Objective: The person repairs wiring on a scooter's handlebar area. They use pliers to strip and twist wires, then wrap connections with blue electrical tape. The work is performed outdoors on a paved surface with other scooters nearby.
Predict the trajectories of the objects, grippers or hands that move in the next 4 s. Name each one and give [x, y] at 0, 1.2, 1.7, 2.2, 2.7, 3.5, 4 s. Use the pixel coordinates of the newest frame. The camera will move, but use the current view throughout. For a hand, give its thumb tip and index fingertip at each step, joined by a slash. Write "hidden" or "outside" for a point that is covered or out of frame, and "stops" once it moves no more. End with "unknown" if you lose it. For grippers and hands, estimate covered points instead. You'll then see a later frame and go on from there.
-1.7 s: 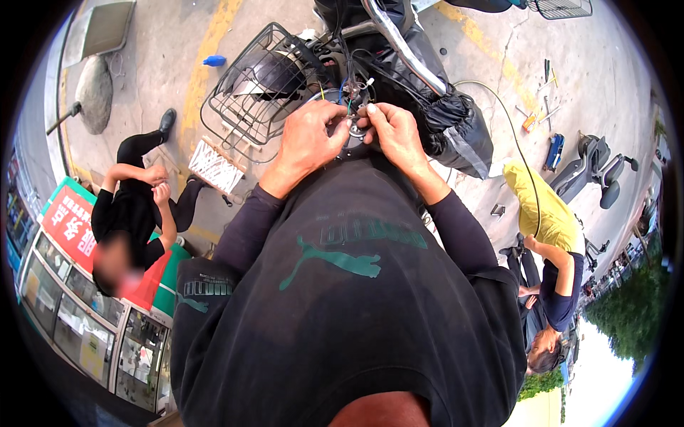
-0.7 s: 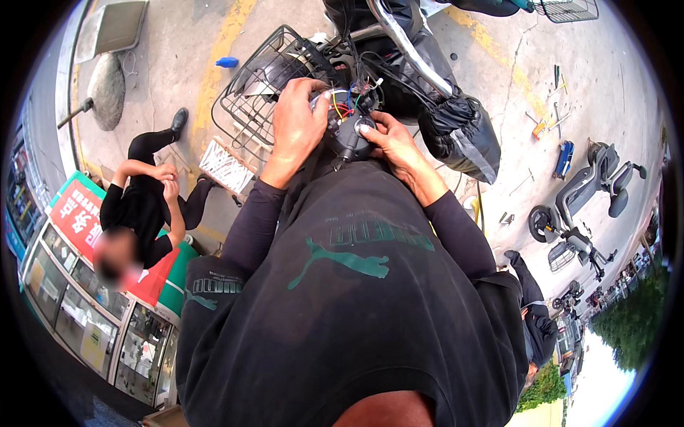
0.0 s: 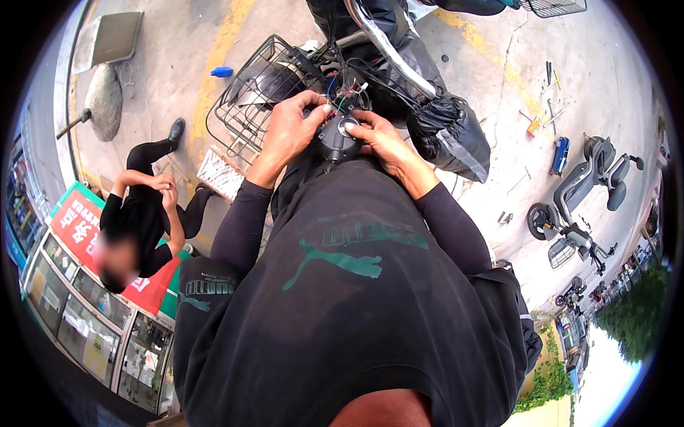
left hand: [327, 107]/[325, 105] [335, 128]/[336, 122] [335, 122]/[336, 114] [336, 119]/[339, 111] stops
right hand: [347, 126]/[355, 111] [347, 109]/[347, 101] [350, 119]/[351, 115] [347, 119]/[347, 115] [346, 119]/[348, 114] [353, 113]/[348, 120] [353, 119]/[351, 114]

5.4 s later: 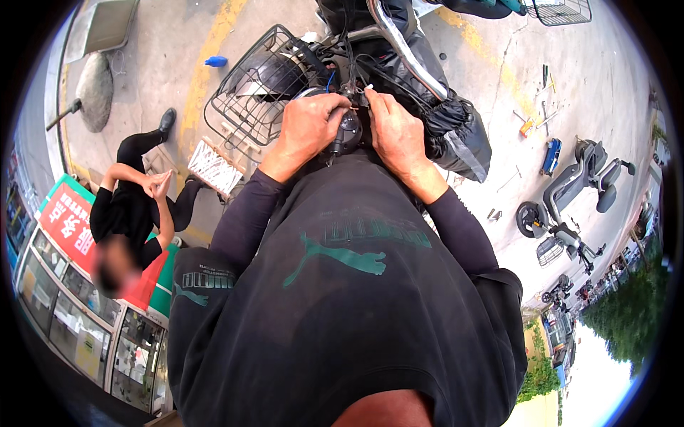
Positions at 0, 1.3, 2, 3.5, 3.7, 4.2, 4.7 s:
black and silver scooter display unit with wires: [345, 129] [343, 131] [344, 131] [342, 135] [344, 130] [333, 126] [331, 106]
left hand: [342, 109]/[346, 103] [343, 112]/[347, 106] [343, 110]/[346, 104] [333, 113]/[335, 105] [333, 112]/[335, 106] [330, 84]/[328, 82] [325, 105]/[313, 72]
right hand: [369, 113]/[370, 97] [359, 121]/[360, 111] [354, 112]/[354, 118] [337, 105]/[351, 114] [366, 124]/[382, 116] [346, 111]/[335, 120] [367, 101]/[338, 120]

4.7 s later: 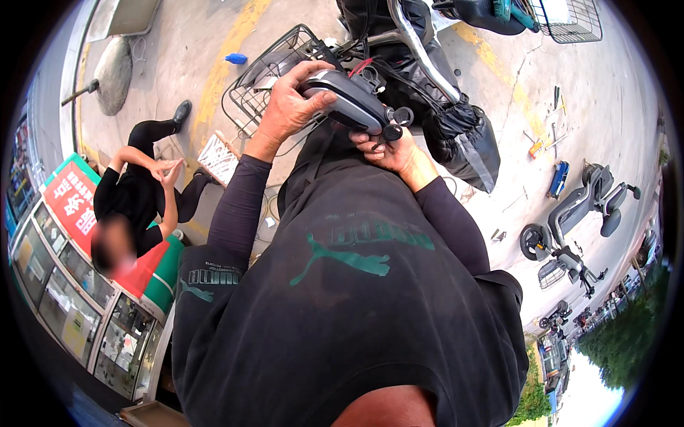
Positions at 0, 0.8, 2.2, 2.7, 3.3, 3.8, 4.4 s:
black and silver scooter display unit with wires: [346, 102] [358, 95] [327, 77] [330, 75] [347, 79] [344, 95] [344, 95]
left hand: [341, 99]/[331, 69] [378, 65]/[363, 53] [320, 64]/[321, 51] [326, 67]/[337, 53] [321, 66]/[329, 56] [304, 88]/[297, 81] [477, 166]/[469, 141]
right hand: [381, 103]/[352, 118] [405, 131]/[410, 110] [314, 137]/[326, 114] [373, 142]/[380, 134] [383, 143]/[390, 135] [495, 149]/[487, 132] [488, 173]/[487, 170]

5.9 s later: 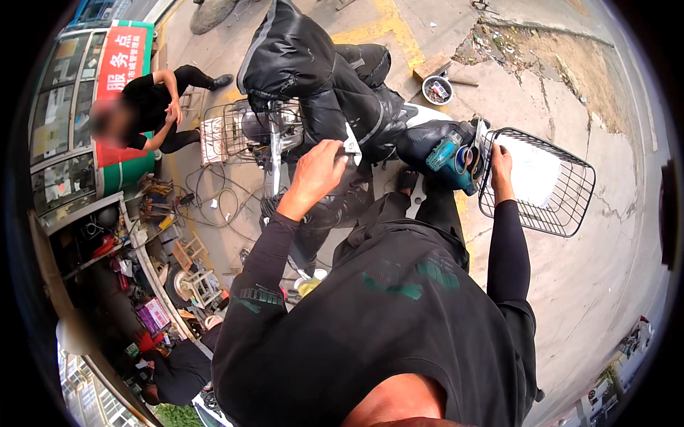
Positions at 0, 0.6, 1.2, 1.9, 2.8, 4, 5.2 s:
left hand: [341, 161]/[337, 148] [284, 62]/[261, 47] [302, 41]/[276, 15] [304, 40]/[271, 33] [291, 50]/[256, 41] [281, 39]/[278, 42] [281, 50]/[264, 44]
right hand: [488, 139]/[491, 143] [482, 145]/[479, 156] [505, 132]/[498, 137] [502, 134]/[494, 144] [494, 141]/[486, 154] stops

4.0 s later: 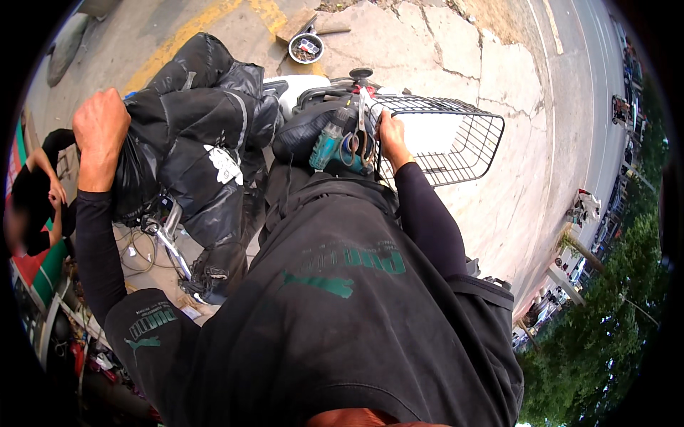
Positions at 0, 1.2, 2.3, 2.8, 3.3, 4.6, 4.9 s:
roll of blue electrical tape: [353, 145] [353, 145] [353, 145] [353, 145] [348, 141] [310, 233] [306, 319]
metal scissors: [362, 126] [362, 126] [362, 126] [362, 126] [353, 118] [351, 139] [350, 147]
scooter with black padded cover and wire baskets: [246, 133] [241, 138] [237, 138] [244, 136] [231, 146] stops
left hand: [106, 105]/[105, 109] [110, 123]/[91, 123] [103, 127]/[70, 118] [164, 124]/[146, 102] [333, 139]/[332, 130] [300, 222]/[292, 216] [292, 293]/[286, 280]
right hand: [381, 107]/[375, 124] [380, 106]/[374, 122] [377, 104]/[374, 117] [373, 110]/[376, 109] [344, 146]/[357, 134] [342, 173]/[347, 159] [319, 300]/[303, 282]

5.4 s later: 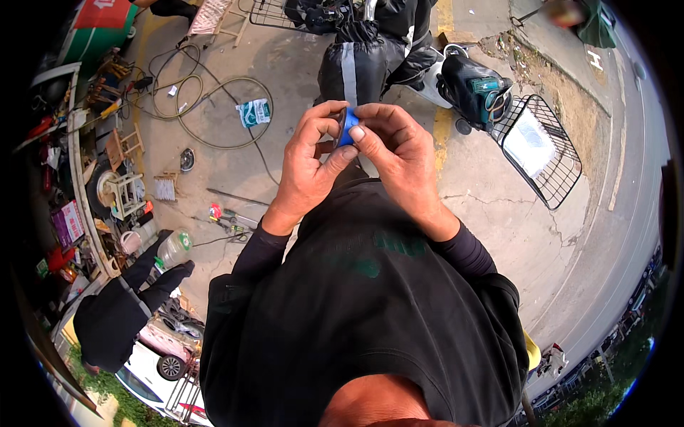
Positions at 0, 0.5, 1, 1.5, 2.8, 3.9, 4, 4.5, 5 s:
roll of blue electrical tape: [347, 127] [274, 145] [244, 97] [230, 62] outside outside outside [266, 8] [368, 43]
strip of blue tape: hidden hidden hidden hidden [242, 6] hidden hidden hidden [394, 187]
left hand: [359, 151]/[346, 131] [286, 163]/[273, 151] [246, 104]/[241, 102] [224, 69]/[224, 64] outside outside outside [249, 20]/[262, 12] [350, 53]/[362, 44]
right hand: [355, 134]/[360, 116] [294, 144]/[285, 135] [252, 86]/[257, 81] [242, 57]/[249, 50] [273, 20]/[268, 25] [247, 17]/[255, 11] [247, 17]/[255, 14] [259, 26]/[263, 30] [367, 184]/[378, 183]

